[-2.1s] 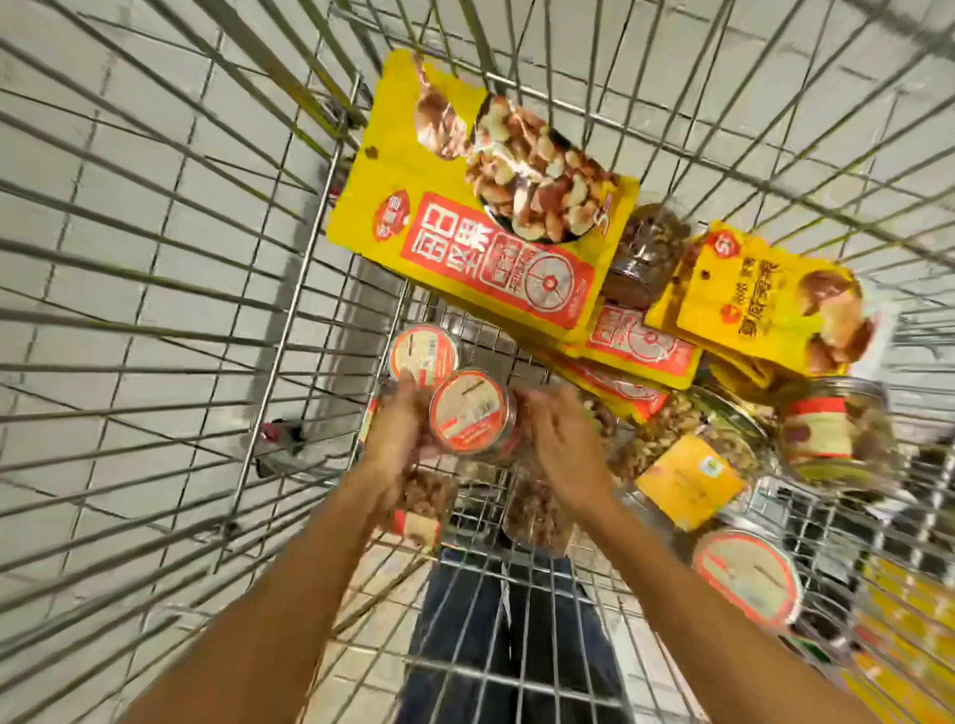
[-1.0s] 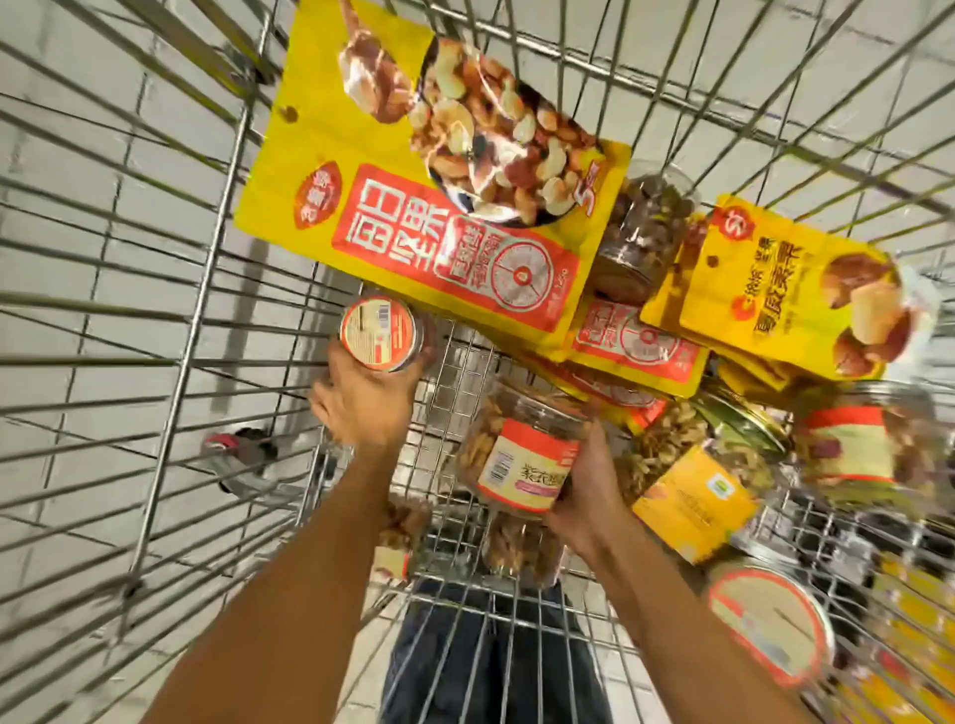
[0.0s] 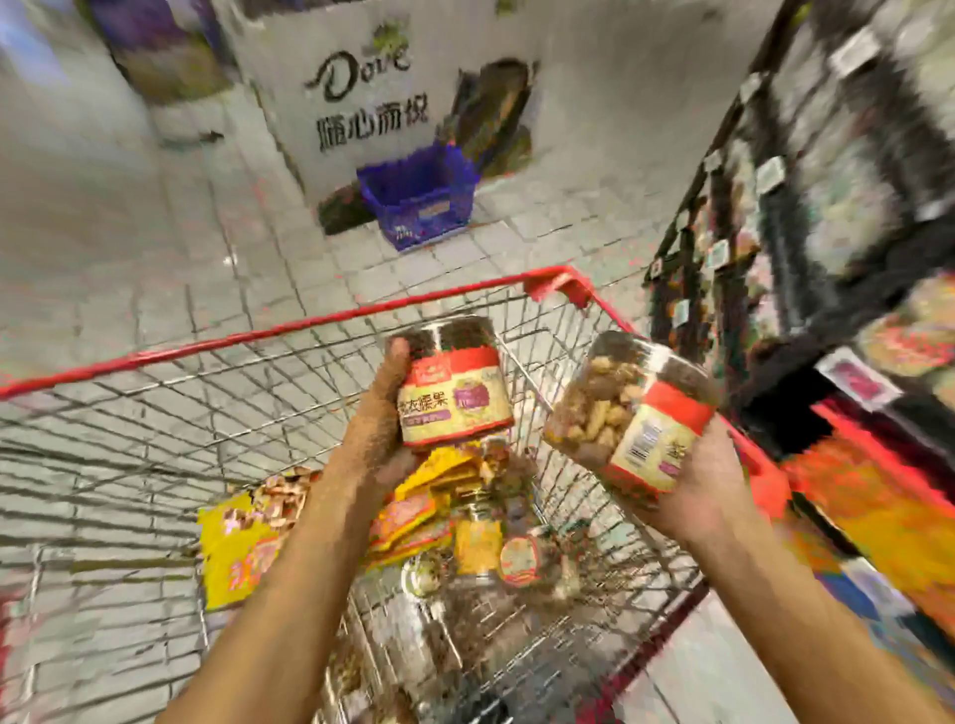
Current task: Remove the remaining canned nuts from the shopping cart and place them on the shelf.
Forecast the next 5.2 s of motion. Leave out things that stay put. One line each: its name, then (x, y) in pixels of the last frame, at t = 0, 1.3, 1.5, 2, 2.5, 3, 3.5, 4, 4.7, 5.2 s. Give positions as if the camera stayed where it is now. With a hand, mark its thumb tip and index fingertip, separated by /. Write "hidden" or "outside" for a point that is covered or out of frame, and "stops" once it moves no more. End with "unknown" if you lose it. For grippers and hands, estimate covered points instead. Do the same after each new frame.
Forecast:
clear cashew jar with red and cream label: (633, 417) outside outside outside outside outside outside outside outside outside
clear cashew jar with red and cream label: (451, 382) outside outside outside outside outside stops
left hand: (447, 368)/(495, 365) outside outside outside outside outside outside outside outside outside
right hand: (691, 386)/(628, 398) outside outside outside outside outside outside outside outside outside

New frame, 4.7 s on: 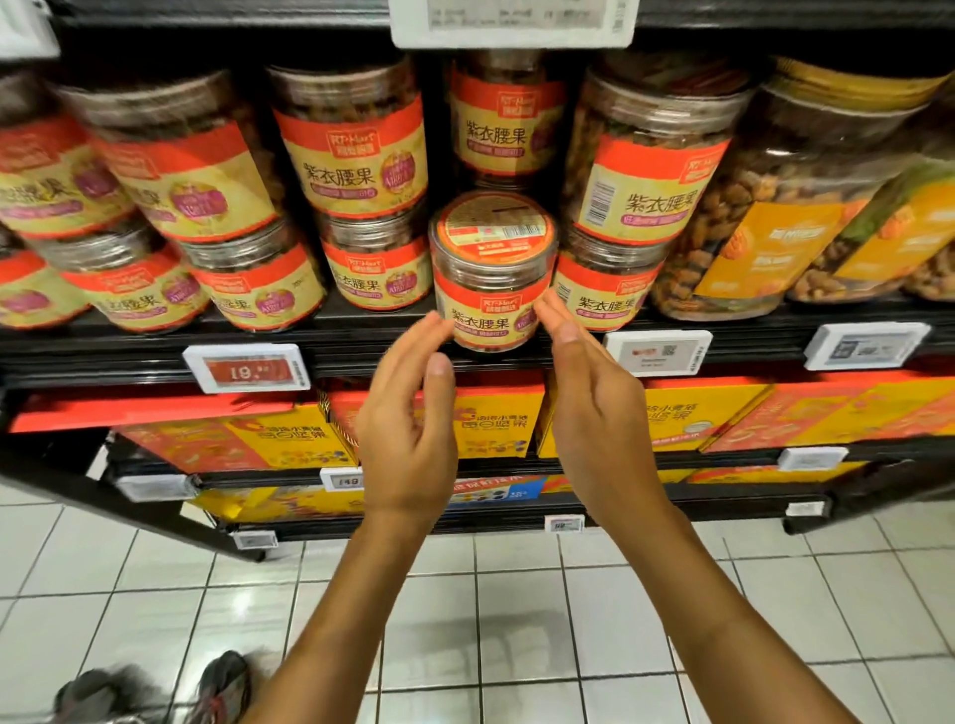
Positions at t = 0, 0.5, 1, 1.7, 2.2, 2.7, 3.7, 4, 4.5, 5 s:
left hand: (436, 352)/(447, 315) (418, 369)/(440, 343) unknown
right hand: (562, 330)/(531, 292) (521, 326)/(488, 311) unknown

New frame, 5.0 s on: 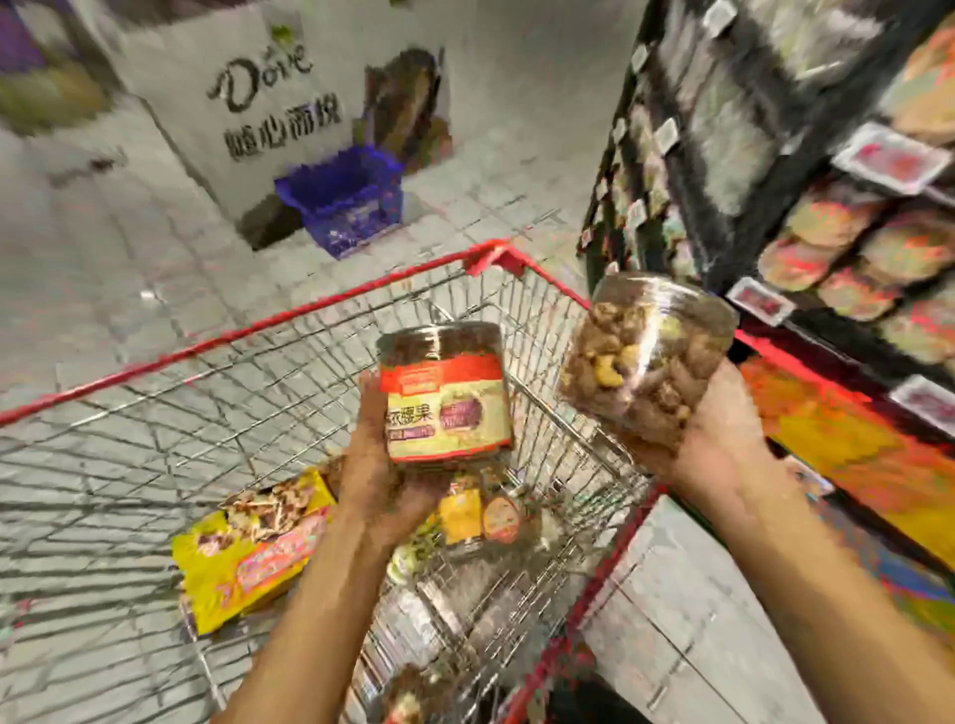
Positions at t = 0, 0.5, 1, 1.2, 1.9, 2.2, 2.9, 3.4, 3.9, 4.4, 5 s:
clear cashew jar with red and cream label: (646, 360) outside outside outside (927, 429) (915, 445) (924, 397) (930, 386) (920, 313) (953, 268) (935, 253)
clear cashew jar with red and cream label: (445, 393) outside outside outside (898, 306) (899, 296) stops
left hand: (389, 391)/(467, 363) outside outside outside (907, 290)/(864, 272) (916, 284)/(864, 263) (839, 325)/(841, 305) (849, 349)/(855, 322) outside/(932, 277) (943, 222)/(935, 224) (875, 274)/(878, 258)
right hand: (656, 320)/(641, 344) outside outside outside outside/(935, 407) outside/(929, 412) outside/(945, 374) outside outside/(948, 288) outside outside/(934, 284)

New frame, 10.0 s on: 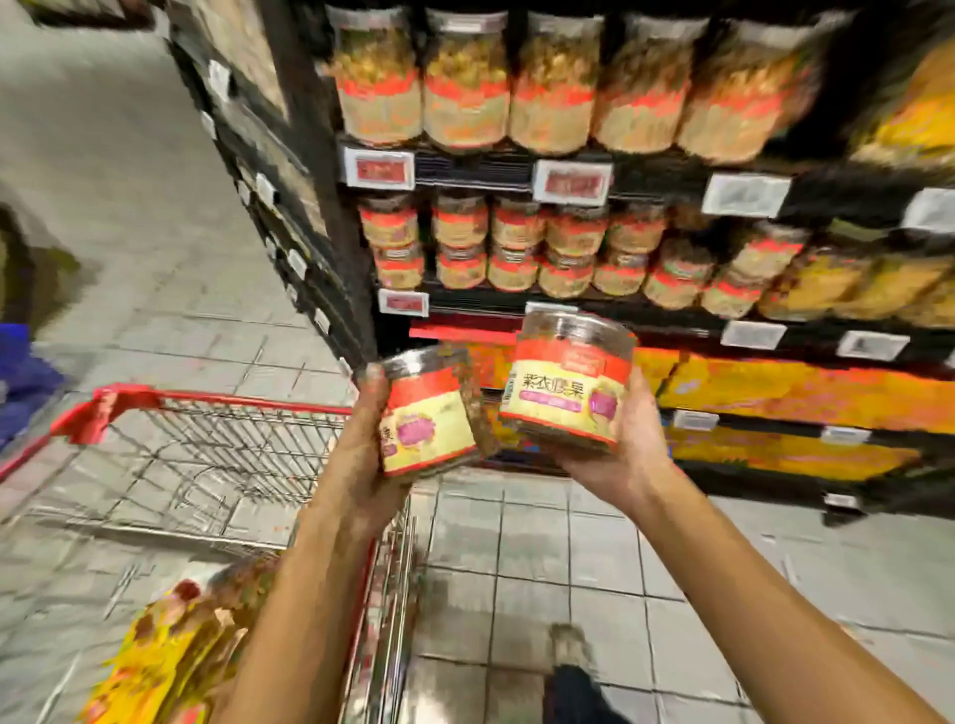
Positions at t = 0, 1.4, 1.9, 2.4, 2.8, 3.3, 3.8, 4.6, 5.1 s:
clear cashew jar with red and cream label: (567, 378) hidden (636, 312) (602, 296) (600, 240) stops
clear cashew jar with red and cream label: (431, 411) hidden (577, 268) (585, 274) (585, 274) (585, 274) (585, 274) hidden hidden

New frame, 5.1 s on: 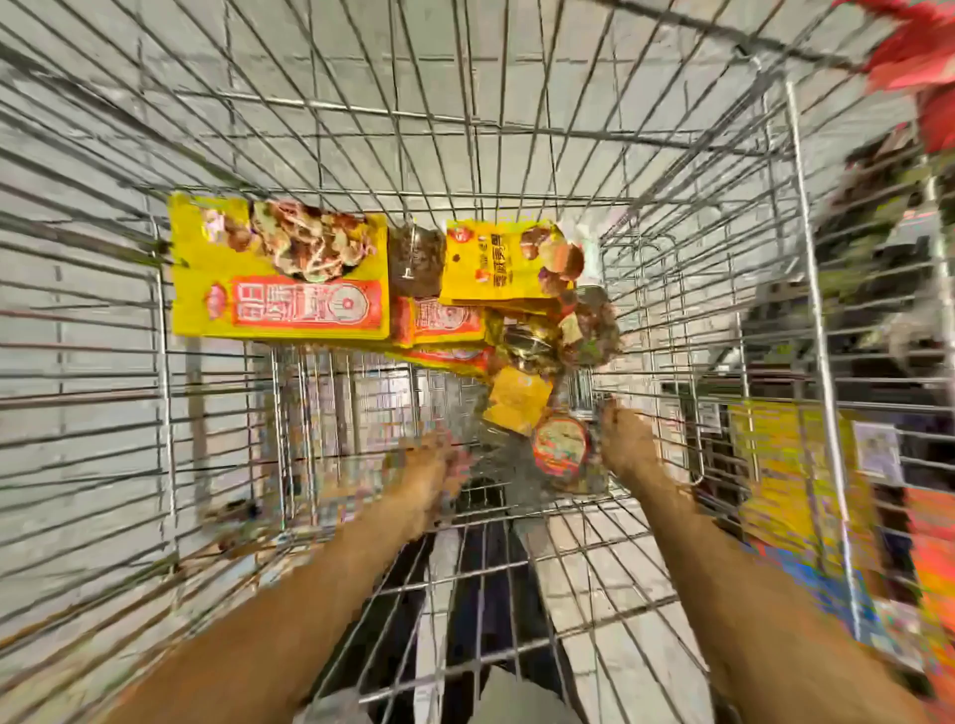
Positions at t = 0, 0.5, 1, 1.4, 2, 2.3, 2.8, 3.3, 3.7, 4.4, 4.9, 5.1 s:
clear cashew jar with red and cream label: (561, 448) (542, 425) (567, 322) (545, 281) (541, 290) (540, 281) outside hidden hidden hidden hidden hidden
tall peanut jar with silver lid: hidden hidden (583, 449) (583, 449) (581, 428) (572, 435) hidden hidden hidden hidden hidden hidden
left hand: (459, 450)/(473, 457) (508, 433)/(541, 430) (511, 293)/(525, 341) unknown
right hand: (609, 407)/(601, 423) (582, 411)/(575, 403) (601, 257)/(558, 281) (568, 239)/(534, 255) (559, 254)/(518, 277) (567, 231)/(511, 257) outside unknown

